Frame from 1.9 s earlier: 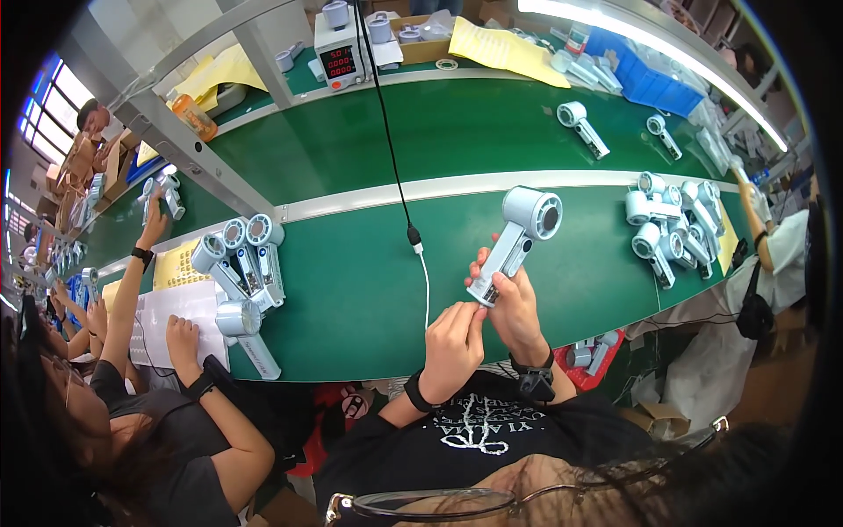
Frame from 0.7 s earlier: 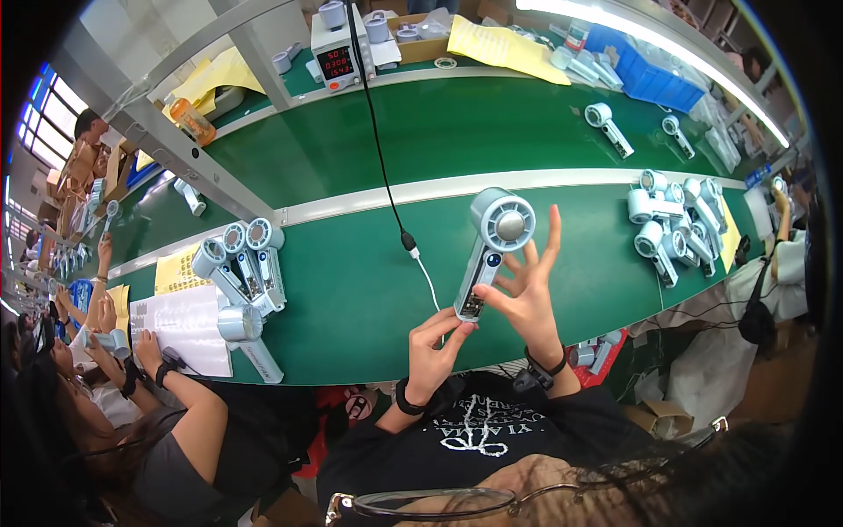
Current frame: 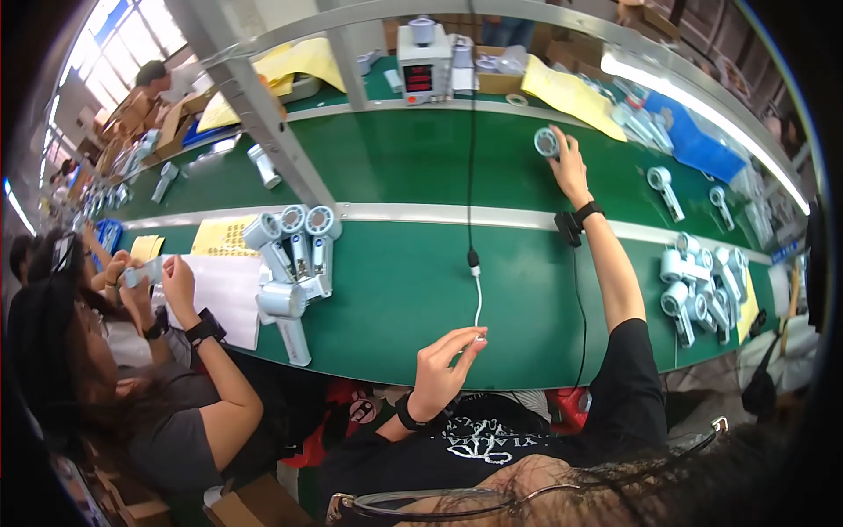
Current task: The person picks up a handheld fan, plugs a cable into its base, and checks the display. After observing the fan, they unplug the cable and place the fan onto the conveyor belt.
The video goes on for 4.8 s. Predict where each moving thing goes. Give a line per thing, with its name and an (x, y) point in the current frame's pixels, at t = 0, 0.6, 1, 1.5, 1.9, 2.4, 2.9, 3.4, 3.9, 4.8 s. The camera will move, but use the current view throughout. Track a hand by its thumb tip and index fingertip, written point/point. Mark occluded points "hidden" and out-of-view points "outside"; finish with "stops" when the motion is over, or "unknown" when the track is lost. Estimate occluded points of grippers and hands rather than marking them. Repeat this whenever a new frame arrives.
white charging cable with black lead: (479, 298) (424, 342) (382, 331) (445, 301) (467, 300) (473, 303) stops
light blue handheld fan: (551, 148) (559, 176) stops
light blue handheld fan: (287, 318) (287, 318) (304, 281) (536, 280) (561, 299) (554, 299) (561, 301) (556, 311) (553, 307) (550, 301)
left hand: (479, 341)/(480, 335) (385, 335)/(386, 337) (337, 352)/(338, 349) (496, 347)/(490, 341) (517, 355)/(513, 347) (516, 345)/(514, 345) (510, 350)/(505, 352) (503, 360)/(500, 367) (508, 363)/(510, 369) (504, 352)/(506, 350)
right hand: (551, 158)/(554, 128) (302, 302)/(289, 258) (312, 296)/(293, 238) (539, 282)/(551, 233) (555, 310)/(575, 268) (546, 309)/(565, 270) (542, 317)/(570, 265) (532, 329)/(599, 267) (529, 331)/(599, 258) (549, 302)/(593, 257)

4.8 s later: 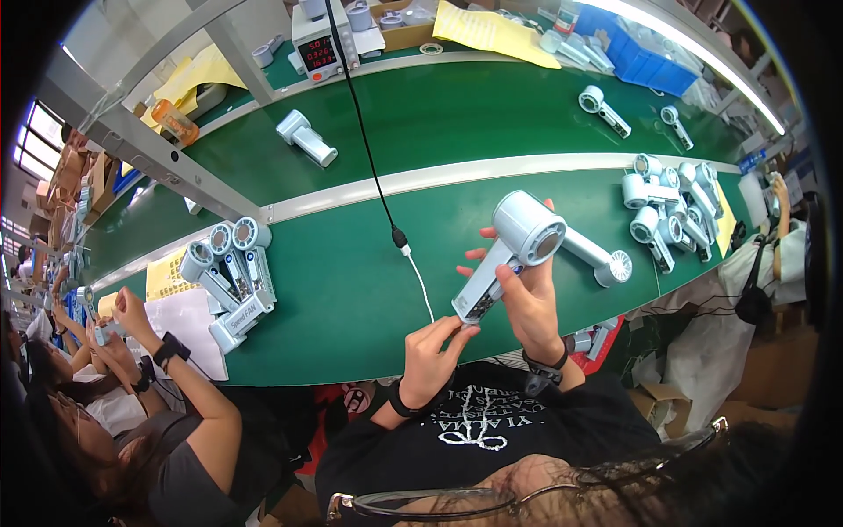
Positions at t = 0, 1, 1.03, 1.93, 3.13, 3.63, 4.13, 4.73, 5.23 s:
white charging cable with black lead: (421, 283) (413, 274) (414, 273) (429, 282) (464, 298) (454, 289) (444, 281) (442, 272) (442, 272)
light blue handheld fan: (508, 254) (629, 130) stops
light blue handheld fan: (306, 137) (336, 125) (338, 124) (564, 266) (581, 310) (565, 290) (553, 275) (539, 255) (577, 88)
left hand: (466, 324)/(467, 322) (406, 312)/(408, 309) (406, 313)/(409, 310) (475, 317)/(479, 323) (505, 353)/(506, 358) (495, 340)/(500, 345) (490, 337)/(496, 333) (485, 318)/(485, 309) (457, 309)/(453, 303)
right hand: (497, 267)/(541, 204) (344, 151)/(349, 109) (345, 148)/(351, 109) (548, 283)/(528, 259) (544, 312)/(545, 270) (520, 307)/(532, 245) (512, 306)/(519, 233) (541, 253)/(568, 201) (543, 90)/(572, 62)

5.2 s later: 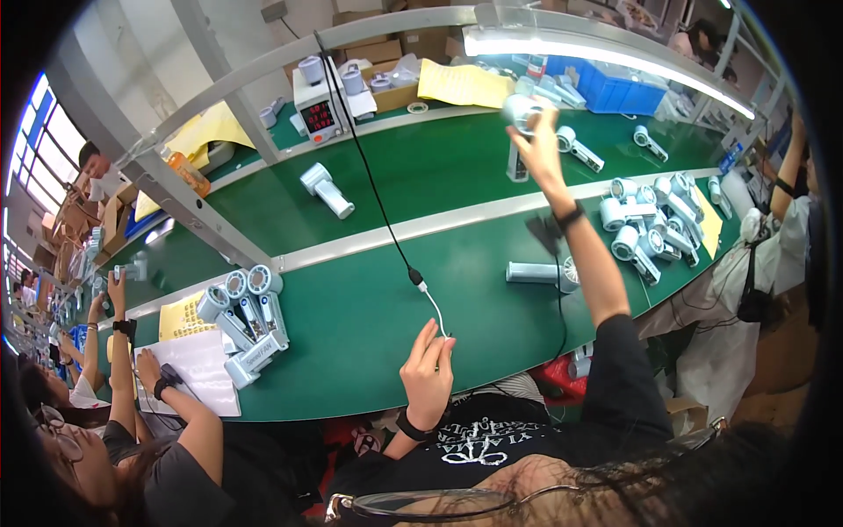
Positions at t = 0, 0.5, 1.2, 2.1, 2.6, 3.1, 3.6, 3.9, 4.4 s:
white charging cable with black lead: (436, 308) (429, 321) (428, 332) (411, 361) (390, 337) (393, 324) (429, 298) (426, 299) (433, 310)
light blue handheld fan: (522, 132) (476, 155) (476, 155) (476, 155) (476, 155) (476, 155) (476, 155) (476, 155) (567, 112)
light blue handheld fan: (544, 273) (544, 273) (231, 300) (212, 361) (212, 361) (212, 361) (212, 361) hidden hidden
light blue handheld fan: (325, 190) (325, 190) (325, 190) (325, 190) (396, 167) (470, 207) (492, 257) (484, 252) (484, 252)
left hand: (452, 341)/(448, 335) (418, 349)/(414, 345) (418, 364)/(413, 359) (375, 377)/(375, 375) (344, 369)/(351, 367) (436, 344)/(442, 345) (486, 328)/(483, 324) (457, 323)/(454, 321) (415, 309)/(416, 311)
right hand: (512, 136)/(534, 105) (510, 238)/(502, 200) (255, 356)/(231, 370) (209, 314)/(194, 292) (406, 178)/(419, 149) (480, 216)/(461, 214) (487, 286)/(489, 264) (511, 258)/(516, 232) (578, 136)/(579, 127)

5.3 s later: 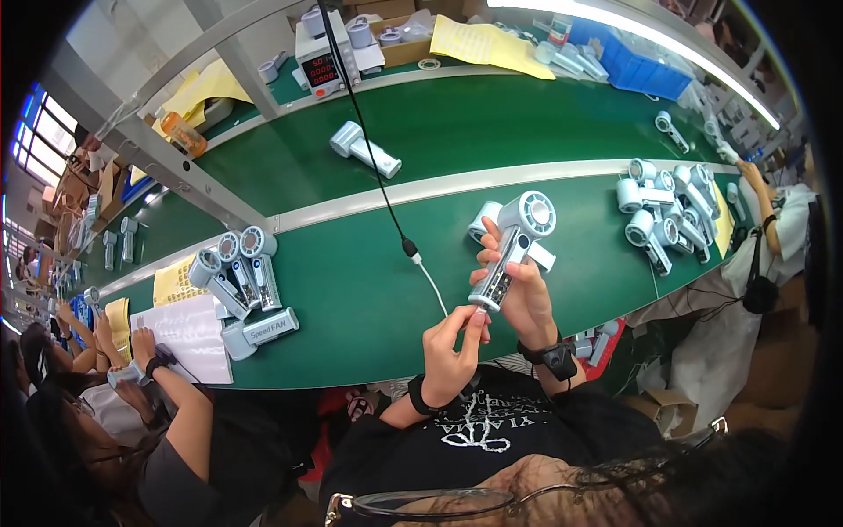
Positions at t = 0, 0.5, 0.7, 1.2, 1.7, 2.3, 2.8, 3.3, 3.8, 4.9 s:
light blue handheld fan: (514, 246) (515, 247) (508, 244) (504, 245) (504, 243) (543, 97) (573, 100) stops
light blue handheld fan: (365, 149) (365, 149) (365, 149) (365, 149) (365, 149) (365, 149) (439, 109) (497, 211) (498, 238) (497, 242)
left hand: (481, 313)/(485, 320) (472, 318)/(474, 326) (468, 325)/(474, 332) (467, 331)/(474, 335) (471, 331)/(476, 334) (461, 319)/(463, 326) (452, 315)/(454, 321) (487, 319)/(489, 327) (478, 319)/(486, 327) (476, 324)/(479, 333)
right hand: (508, 267)/(485, 220) (492, 284)/(496, 217) (486, 288)/(481, 218) (481, 296)/(480, 218) (482, 294)/(477, 228) (537, 104)/(552, 87) (463, 135)/(466, 105) (529, 224)/(491, 215) (502, 264)/(479, 227) (481, 290)/(481, 232)

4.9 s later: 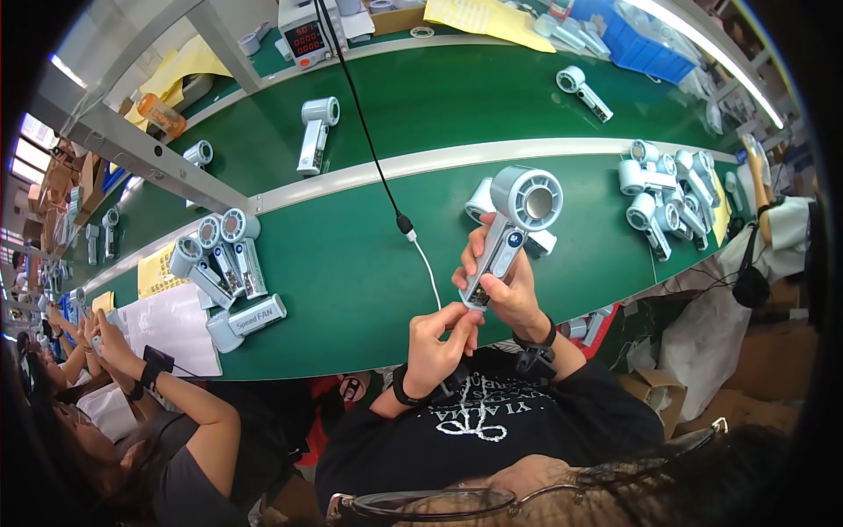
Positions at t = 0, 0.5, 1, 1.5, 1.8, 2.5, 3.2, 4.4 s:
light blue handheld fan: (508, 233) (504, 233) (506, 219) (508, 203) (515, 39) (585, 82) stops
light blue handheld fan: (316, 133) (316, 133) (316, 133) (316, 133) (316, 133) (384, 108) (489, 204) (510, 220)
left hand: (475, 312)/(478, 321) (476, 310)/(478, 314) (473, 307)/(477, 313) (472, 290)/(474, 298) (435, 298)/(441, 304) (426, 298)/(432, 298) (475, 292)/(478, 291) (472, 300)/(468, 296)

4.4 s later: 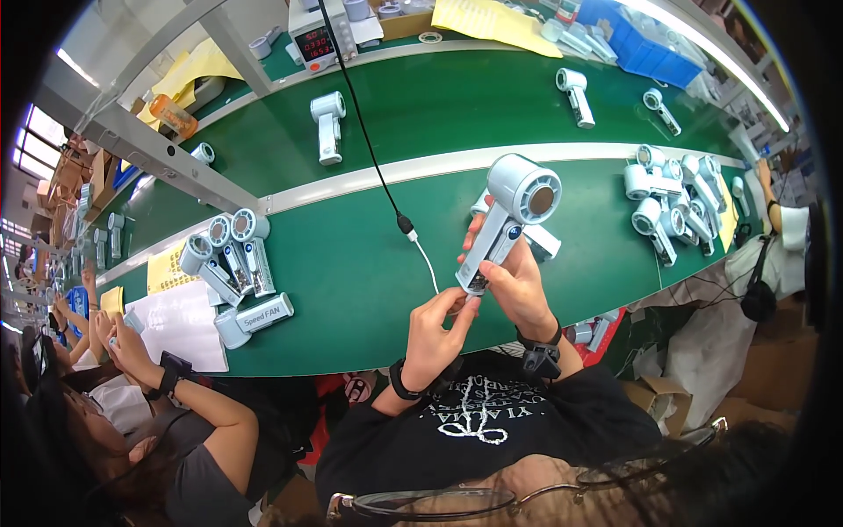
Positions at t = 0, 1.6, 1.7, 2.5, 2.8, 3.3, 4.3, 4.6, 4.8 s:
light blue handheld fan: (506, 220) (527, 94) stops
light blue handheld fan: (328, 125) (328, 125) (328, 125) (432, 145) (487, 221) (492, 226) (474, 226) (467, 215) (469, 210)
left hand: (475, 302)/(472, 298) (442, 298)/(438, 293) (438, 298)/(434, 293) (456, 288)/(463, 290) (476, 285)/(477, 286) (465, 291)/(465, 296) (468, 311)/(469, 311) (463, 303)/(460, 308) (457, 297)/(457, 306)
right hand: (481, 265)/(486, 202) (478, 90)/(499, 65) (462, 85)/(484, 55) (458, 181)/(452, 160) (499, 232)/(472, 217) (481, 255)/(478, 217) (471, 276)/(475, 229) (467, 270)/(470, 226) (467, 263)/(473, 224)

